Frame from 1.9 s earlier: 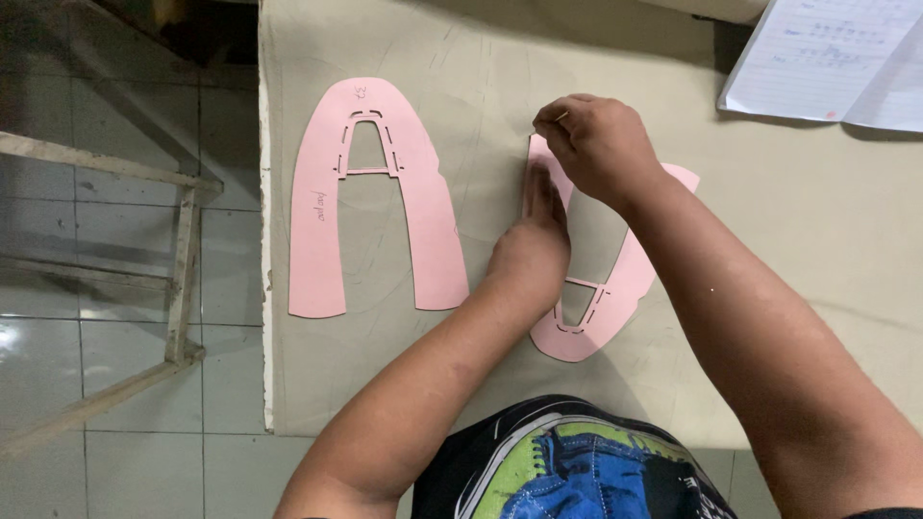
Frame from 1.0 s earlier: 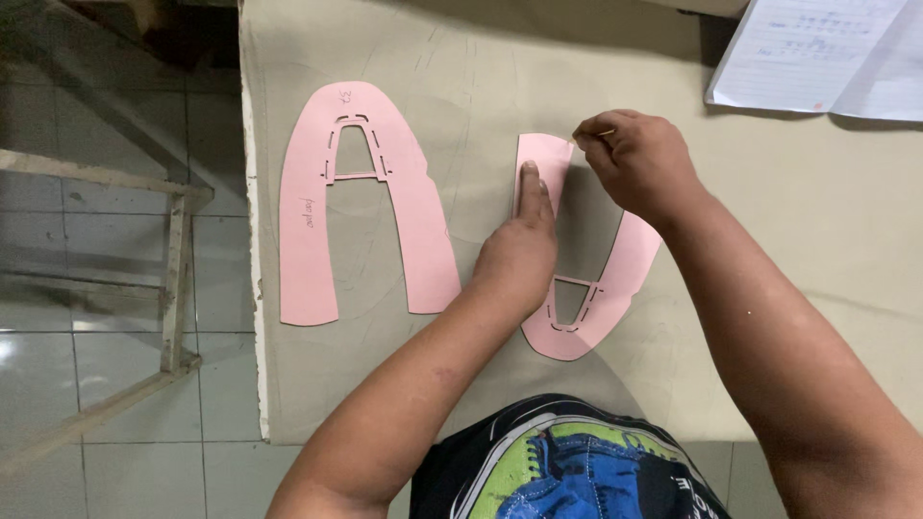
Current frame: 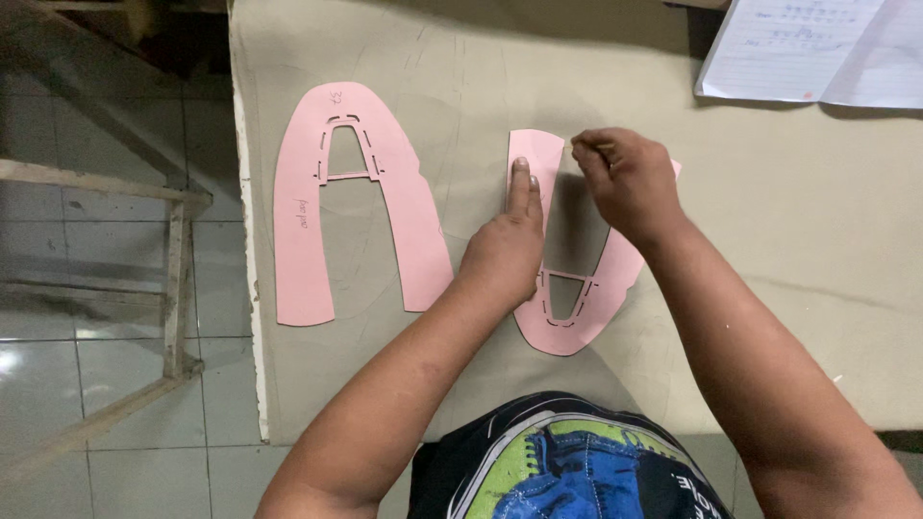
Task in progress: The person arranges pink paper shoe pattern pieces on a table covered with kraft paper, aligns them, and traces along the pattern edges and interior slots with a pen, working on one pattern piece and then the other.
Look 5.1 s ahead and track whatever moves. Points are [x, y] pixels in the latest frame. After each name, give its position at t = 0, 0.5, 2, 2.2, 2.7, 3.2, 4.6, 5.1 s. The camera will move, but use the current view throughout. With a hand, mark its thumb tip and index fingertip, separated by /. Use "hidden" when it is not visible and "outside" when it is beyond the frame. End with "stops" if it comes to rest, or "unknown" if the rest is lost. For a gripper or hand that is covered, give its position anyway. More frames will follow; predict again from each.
thin tracing pen: [581, 144] [566, 258] [566, 299] [572, 322] [603, 295] [576, 276] [610, 284] [617, 267]
left hand: [515, 277]/[527, 181] [520, 285]/[525, 179] [528, 286]/[521, 180] [528, 286]/[520, 179] [528, 289]/[521, 179] [531, 286]/[522, 180] [533, 288]/[525, 179] [529, 248]/[522, 202]
right hand: [577, 153]/[577, 146] [563, 263]/[556, 253] [569, 310]/[562, 298] [569, 326]/[563, 316] [594, 302]/[590, 294] [569, 284]/[563, 273] [605, 293]/[597, 280] [617, 267]/[612, 260]

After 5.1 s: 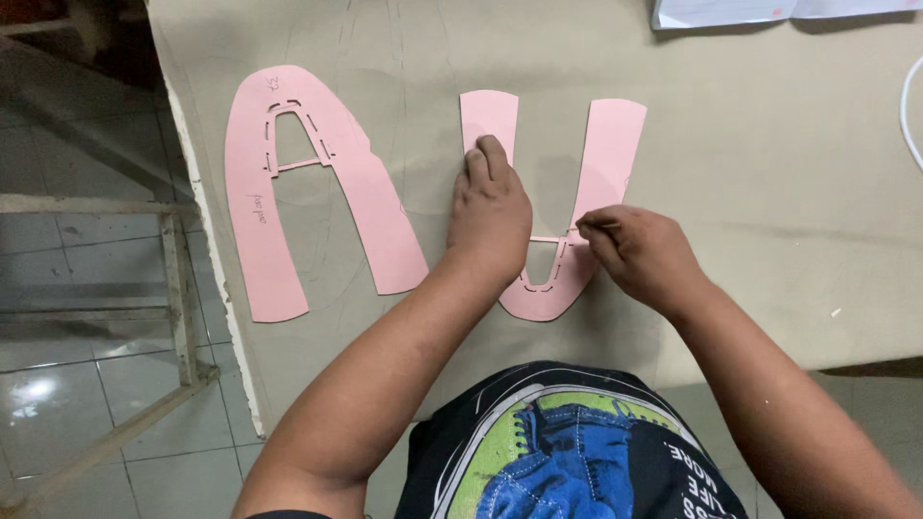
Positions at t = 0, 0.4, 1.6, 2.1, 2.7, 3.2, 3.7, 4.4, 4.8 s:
thin tracing pen: [591, 228] [591, 210] [642, 88] [686, 93] [653, 185] [645, 228] [622, 290] [575, 331] [564, 337]
left hand: [497, 218]/[484, 169] [516, 221]/[505, 166] [527, 246]/[592, 170] [527, 246]/[594, 171] [525, 239]/[592, 177] [551, 267]/[590, 174] [556, 279]/[591, 180] [549, 285]/[573, 173] [519, 246]/[528, 161]
right hand: [591, 228]/[586, 220] [589, 208]/[588, 202] [630, 91]/[629, 88] [666, 93]/[666, 90] [653, 180]/[652, 177] [637, 230]/[637, 223] [613, 292]/[611, 283] [580, 340]/[566, 324] [566, 354]/[553, 338]

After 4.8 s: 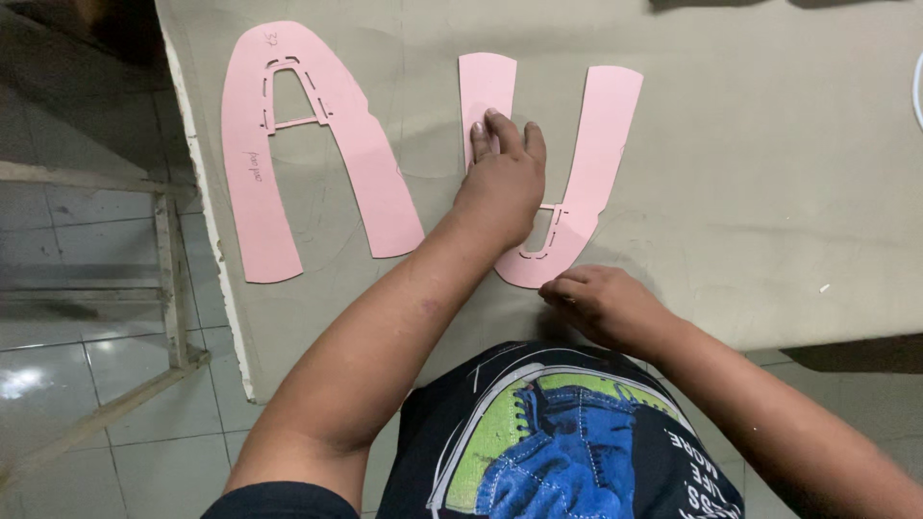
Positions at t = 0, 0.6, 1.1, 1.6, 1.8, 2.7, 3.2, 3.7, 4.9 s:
thin tracing pen: [552, 294] [484, 227] [550, 269] [544, 227] [540, 212] [529, 238] [543, 250] [548, 269] [563, 259]
left hand: [511, 208]/[521, 122] [480, 184]/[494, 131] [477, 228]/[489, 134] [490, 250]/[494, 135] [488, 252]/[493, 135] [486, 244]/[492, 139] [490, 246]/[493, 140] [503, 246]/[495, 140] [504, 249]/[495, 139]
right hand: [554, 310]/[542, 294] [488, 234]/[481, 222] [547, 280]/[540, 269] [540, 232]/[529, 219] [533, 220]/[523, 205] [528, 248]/[522, 237] [541, 259]/[532, 249] [540, 279]/[537, 267] [559, 267]/[554, 257]

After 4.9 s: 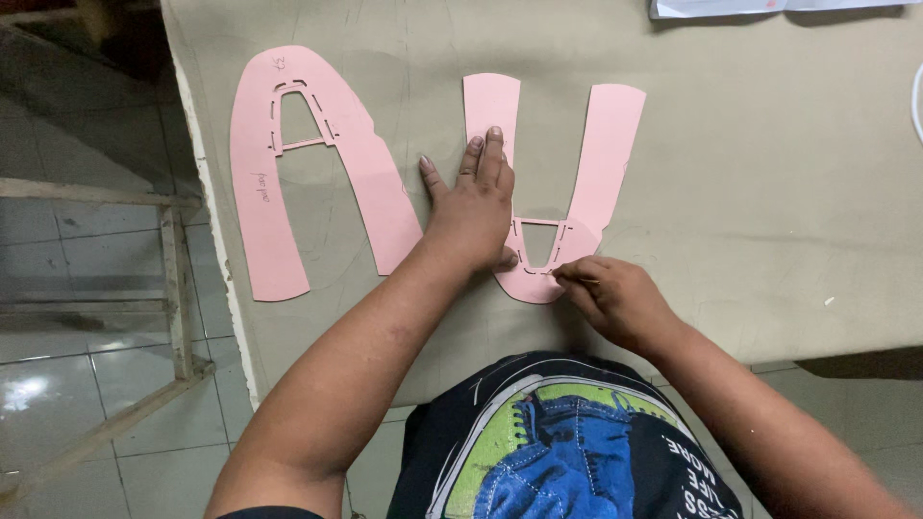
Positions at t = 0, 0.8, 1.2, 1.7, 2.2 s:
thin tracing pen: [568, 277] [581, 253] [594, 235] [609, 234] [592, 237]
right hand: [564, 284]/[559, 275] [571, 268]/[568, 257] [581, 242]/[578, 231] [594, 239]/[589, 233] [583, 239]/[580, 229]

